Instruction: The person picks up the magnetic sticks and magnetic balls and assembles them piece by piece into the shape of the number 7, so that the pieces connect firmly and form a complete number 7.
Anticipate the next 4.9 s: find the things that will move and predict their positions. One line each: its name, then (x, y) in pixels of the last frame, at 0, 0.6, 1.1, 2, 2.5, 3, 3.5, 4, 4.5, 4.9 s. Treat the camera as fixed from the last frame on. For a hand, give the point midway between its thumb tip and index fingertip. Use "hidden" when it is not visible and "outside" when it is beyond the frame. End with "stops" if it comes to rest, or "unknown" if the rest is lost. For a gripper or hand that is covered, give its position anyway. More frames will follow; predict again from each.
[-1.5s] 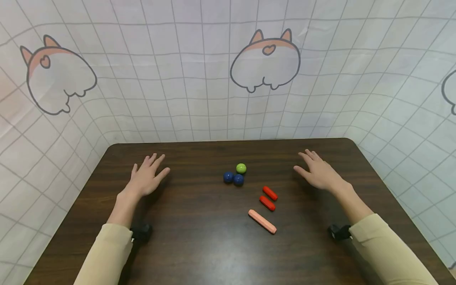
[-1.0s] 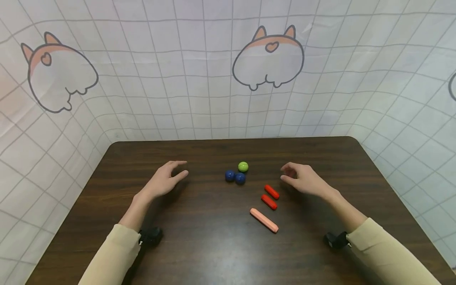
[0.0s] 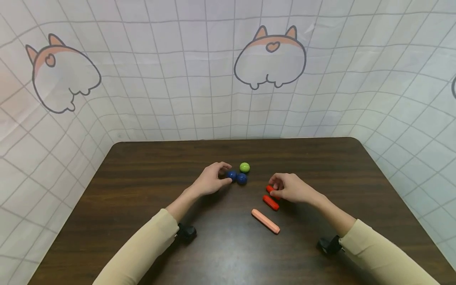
dark blue magnetic ball: (232, 176) (231, 176) (227, 179) (227, 189) (230, 190) (232, 191) (230, 190) (229, 189) stops
short red magnetic stick: (272, 192) (273, 192) (272, 190) (254, 187) (248, 190) (245, 191) (244, 191) (241, 191) stops
left hand: (231, 172) (233, 174) (230, 177) (229, 187) (232, 189) stops
right hand: (268, 187) (270, 190) (270, 187) (252, 186) (247, 187) (245, 189) (246, 190) (244, 190) (247, 181) (245, 177)

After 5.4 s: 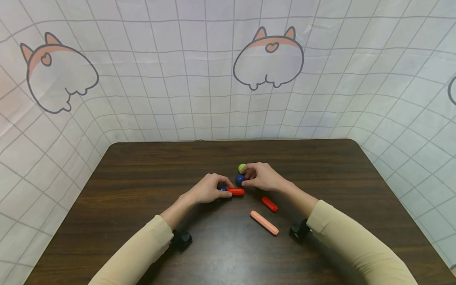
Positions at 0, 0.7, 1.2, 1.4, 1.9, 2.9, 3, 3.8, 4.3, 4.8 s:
dark blue magnetic ball: (223, 189) (222, 188) (220, 187) (219, 187) (220, 185) (221, 178) (221, 178) (224, 177) (226, 177) (228, 177)
dark blue magnetic ball: (241, 180) (242, 180) (246, 179) (247, 179) (250, 179) stops
short red magnetic stick: (236, 192) (235, 191) (233, 189) (232, 188) (232, 186) (233, 181) (233, 181) (236, 180) (238, 179) (239, 178)
left hand: (232, 190) (231, 190) (230, 188) (229, 187) (229, 185) (230, 180) (230, 180) (232, 179) (234, 178) (236, 177)
right hand: (241, 178) (241, 178) (246, 176) (247, 176) (251, 178) stops

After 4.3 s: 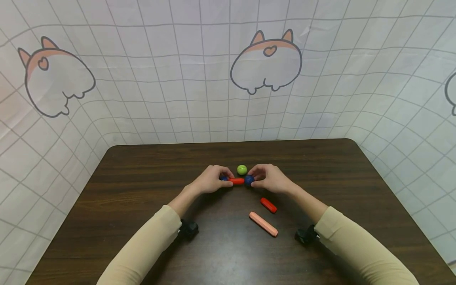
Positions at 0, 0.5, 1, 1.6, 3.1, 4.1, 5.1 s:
short red magnetic stick: (269, 205) (269, 205) (269, 205) (269, 205) (268, 204) (263, 198) (243, 199)
right hand: (249, 178) (251, 178) (254, 178) (262, 182) (263, 200) (259, 193) (241, 195)

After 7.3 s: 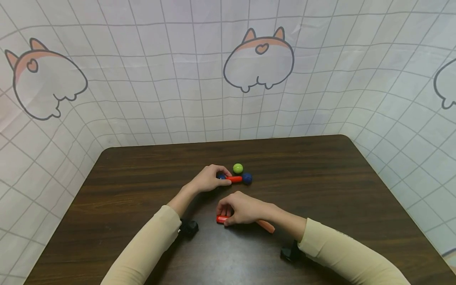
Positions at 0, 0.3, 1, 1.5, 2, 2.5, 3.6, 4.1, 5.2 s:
long peach magnetic stick: (263, 223) (263, 223) (263, 223) (263, 223) (263, 223) (260, 221) (259, 211) (254, 205) (251, 197)
right hand: (221, 218) (222, 215) (231, 205) (242, 203) (249, 207) (252, 213) (251, 204) (248, 197) (249, 187)

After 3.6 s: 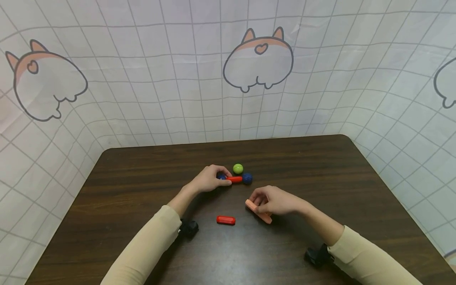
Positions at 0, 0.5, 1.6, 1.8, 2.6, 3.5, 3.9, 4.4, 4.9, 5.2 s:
long peach magnetic stick: (259, 211) (254, 206) (251, 197) (251, 195) (246, 194) (242, 194) stops
left hand: (231, 179) (230, 179) (231, 180) (231, 180) (231, 179) (231, 179) (230, 178) (219, 174) (221, 190) (225, 205)
right hand: (251, 204) (247, 197) (249, 187) (249, 186) (244, 190) (240, 189) stops

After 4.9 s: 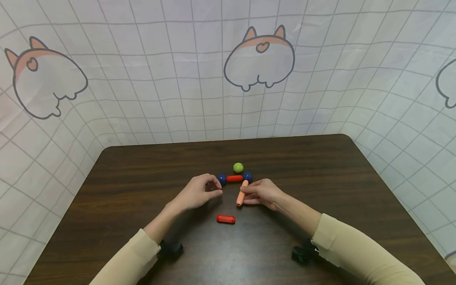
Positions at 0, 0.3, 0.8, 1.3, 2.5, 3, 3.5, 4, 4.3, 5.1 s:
short red magnetic stick: (226, 219) (226, 219) (227, 218) (227, 219) (234, 216) (235, 214) (235, 213) (234, 216) (231, 218) (226, 217)
left hand: (221, 189) (225, 204) (229, 215) (230, 217) (236, 211) (237, 209) (236, 208) (236, 211) (234, 213) (229, 215)

